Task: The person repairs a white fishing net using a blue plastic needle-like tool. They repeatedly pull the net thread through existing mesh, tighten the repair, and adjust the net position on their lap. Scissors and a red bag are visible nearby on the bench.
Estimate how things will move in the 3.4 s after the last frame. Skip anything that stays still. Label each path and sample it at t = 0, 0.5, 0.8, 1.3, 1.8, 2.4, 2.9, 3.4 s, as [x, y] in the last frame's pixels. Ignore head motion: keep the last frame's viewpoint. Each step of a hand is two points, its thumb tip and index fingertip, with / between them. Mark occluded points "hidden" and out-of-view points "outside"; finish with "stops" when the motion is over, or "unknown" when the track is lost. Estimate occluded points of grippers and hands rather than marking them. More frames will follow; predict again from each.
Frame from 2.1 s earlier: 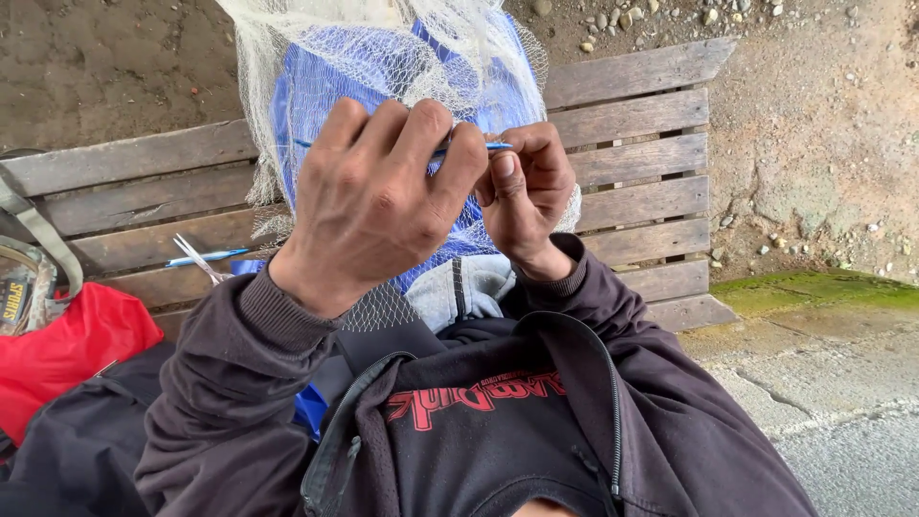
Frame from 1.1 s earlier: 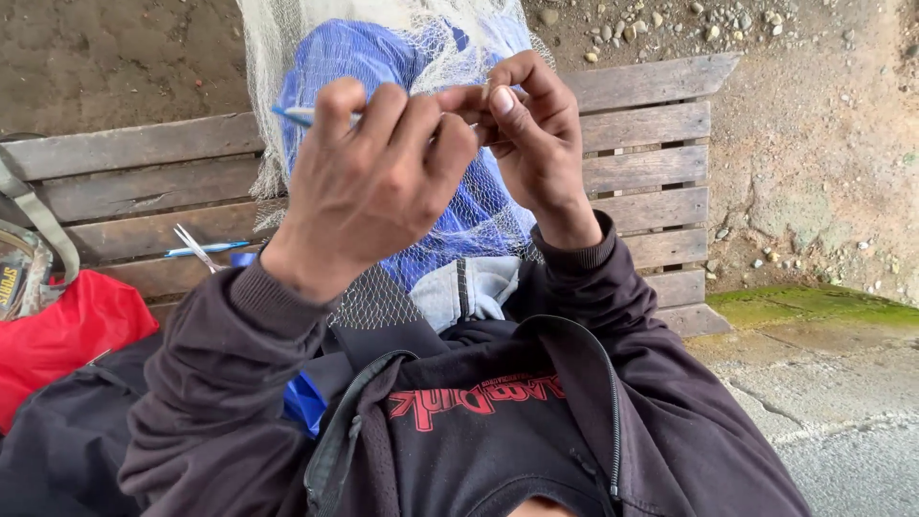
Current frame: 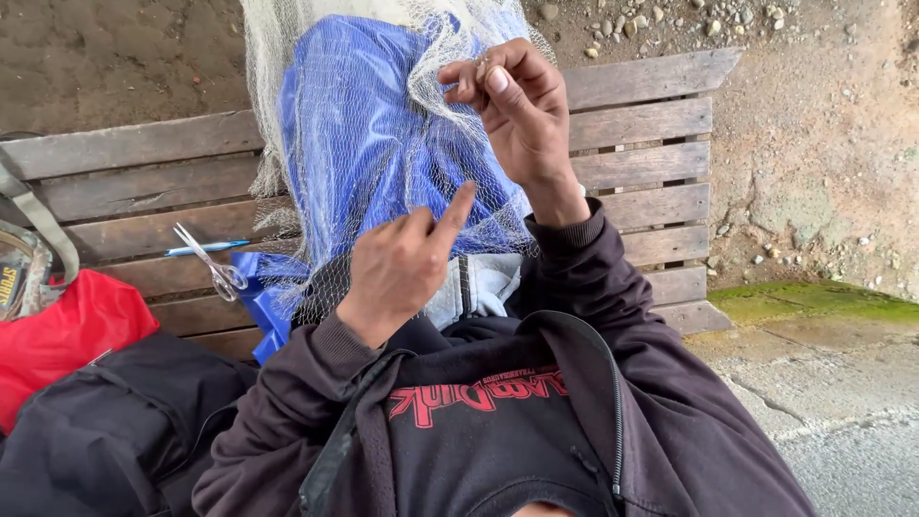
blue plastic netting needle: hidden [417, 251] [414, 250] [469, 258] [341, 230] [413, 135] [471, 145] [525, 134]
white fishing net: [399, 122] [401, 122] [405, 121] [394, 123] [400, 121] [403, 93] [403, 102] [406, 101]
left hand: [433, 222]/[470, 183] [458, 239]/[481, 207] [457, 241]/[475, 208] [491, 272]/[533, 245] [348, 201]/[372, 173] [460, 135]/[478, 132] [513, 143]/[494, 142] [515, 138]/[534, 129]
right hand: [494, 79]/[490, 77] [481, 107]/[477, 111] [479, 114]/[472, 119] [511, 136]/[502, 107] [550, 112]/[533, 119] [567, 128]/[557, 125] [569, 160]/[564, 154] [561, 151]/[564, 144]

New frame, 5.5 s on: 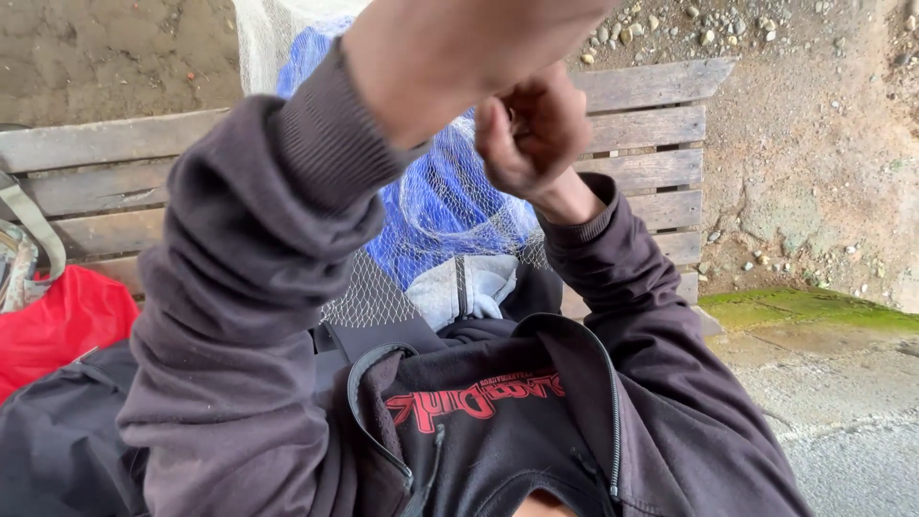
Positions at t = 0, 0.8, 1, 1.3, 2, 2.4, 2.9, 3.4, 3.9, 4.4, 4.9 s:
blue plastic netting needle: hidden [423, 134] [435, 155] [413, 150] [483, 242] [409, 232] [349, 250] [305, 256] [378, 303] [413, 260] [411, 239]
white fishing net: [424, 172] [385, 93] [389, 95] [395, 83] [394, 111] [407, 49] [397, 113] [398, 112] [408, 109] [413, 112] [407, 117]
right hand: [488, 95]/[487, 109] [531, 92]/[532, 91] [541, 111]/[541, 115] [563, 133]/[568, 138] [512, 122]/[526, 128] [513, 118]/[519, 121] [533, 89]/[532, 93] [546, 87]/[546, 88] [545, 86]/[544, 92] [504, 135]/[504, 142] [472, 144]/[476, 151]

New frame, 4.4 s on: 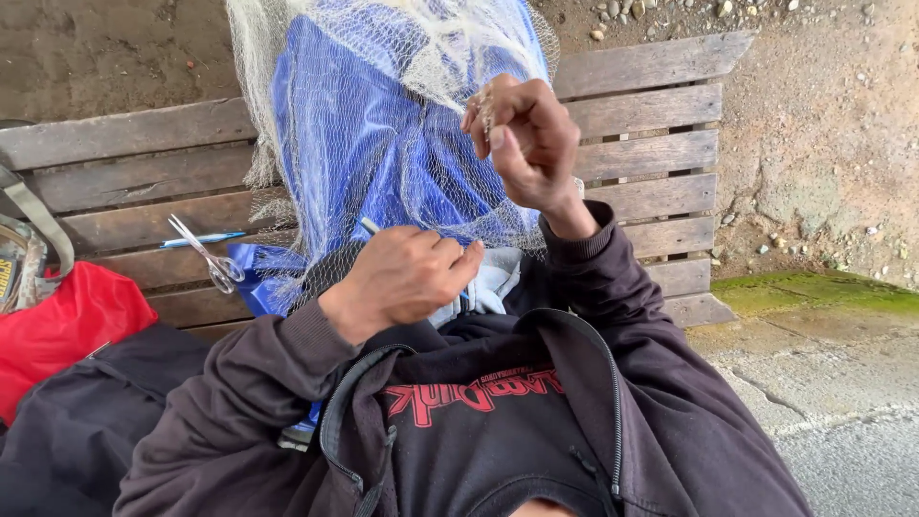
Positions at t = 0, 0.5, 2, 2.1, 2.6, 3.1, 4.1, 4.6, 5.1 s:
blue plastic netting needle: [409, 256] [408, 233] hidden [484, 334] [486, 325] [275, 312] [210, 85] [346, 132] [411, 215]
white fishing net: [399, 103] [394, 109] [382, 119] [377, 119] [360, 124] [370, 120] [420, 107] [429, 96] [379, 111]
left hand: [460, 255]/[474, 246] [448, 230]/[438, 244] [468, 292]/[490, 281] [498, 335]/[520, 325] [520, 336]/[535, 344] [278, 337]/[313, 322] [224, 85]/[232, 132] [395, 132]/[385, 90] [464, 271]/[468, 243]
right hand: [496, 125]/[496, 132] [463, 135]/[468, 143] [631, 3]/outside [603, 1]/outside [428, 129]/[430, 111] [387, 116]/[382, 106] [324, 144]/[311, 129] [376, 171]/[356, 167] [418, 111]/[406, 107]

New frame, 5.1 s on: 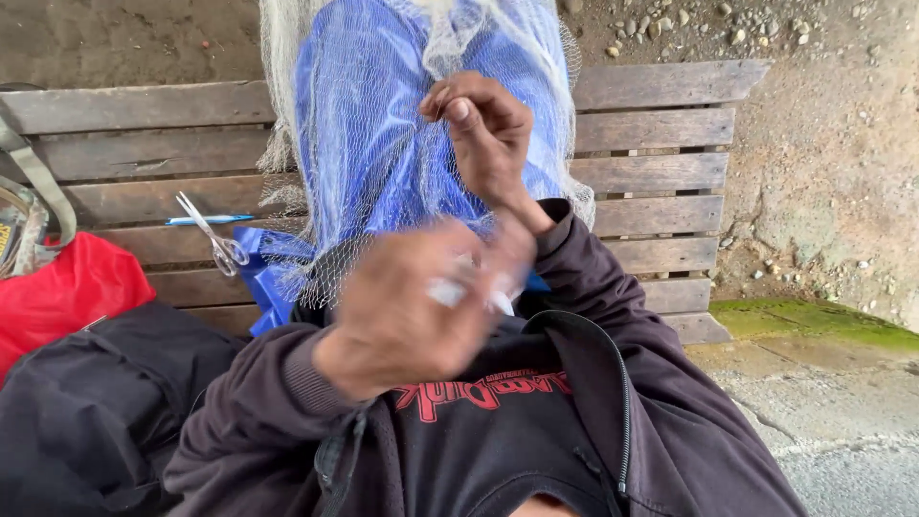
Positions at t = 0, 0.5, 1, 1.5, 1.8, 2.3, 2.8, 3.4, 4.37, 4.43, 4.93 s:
blue plastic netting needle: [444, 212] [479, 274] [520, 281] [527, 286] [526, 287] [509, 225] [479, 120] [477, 114] [550, 94] [539, 75] [523, 118]
white fishing net: [416, 108] [406, 111] [427, 111] [426, 111] [429, 113] [439, 108] [472, 86] [473, 74] [395, 82] [379, 85] [455, 154]
left hand: [492, 271]/[504, 243] [510, 245]/[526, 212] [538, 254]/[584, 231] [550, 263]/[594, 238] [550, 270]/[592, 243] [422, 198]/[438, 176] [479, 89]/[514, 101] [479, 96]/[484, 97] [584, 83]/[559, 120] [559, 67]/[555, 81] [607, 40]/[535, 57]
right hand: [455, 112]/[443, 107] [498, 125]/[488, 130] [575, 117]/[572, 117] [574, 124]/[576, 115] [570, 135]/[567, 120] [592, 118]/[583, 120] [571, 131]/[559, 136] [561, 138]/[543, 140] [564, 113]/[549, 150] [565, 113]/[542, 131] [542, 121]/[541, 129]

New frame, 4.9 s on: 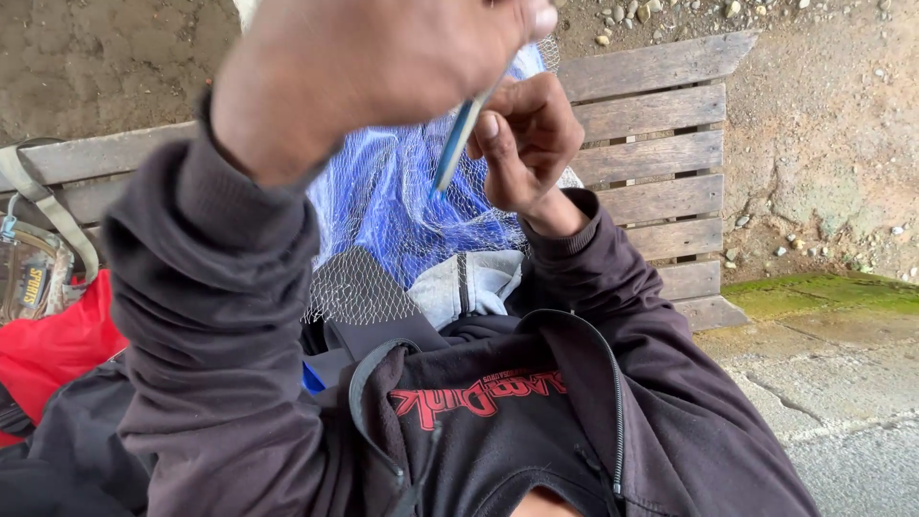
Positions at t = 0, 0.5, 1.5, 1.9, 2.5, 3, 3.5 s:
blue plastic netting needle: [467, 115] [462, 135] [452, 176] [424, 213] [399, 248] [410, 240] [453, 250]
white fishing net: [409, 158] [417, 161] [386, 98] [394, 108] stops
left hand: [533, 30]/[470, 54] [445, 40]/[446, 47] [528, 209]/[518, 191] [375, 211]/[381, 160] [451, 232]/[470, 206] [452, 228]/[474, 202] [479, 256]/[507, 227]
right hand: [488, 116]/[492, 124] [519, 84]/[503, 61] [478, 96]/[480, 98] [492, 83]/[481, 80] [469, 108]/[460, 109] [469, 117]/[460, 120] [484, 126]/[474, 109]

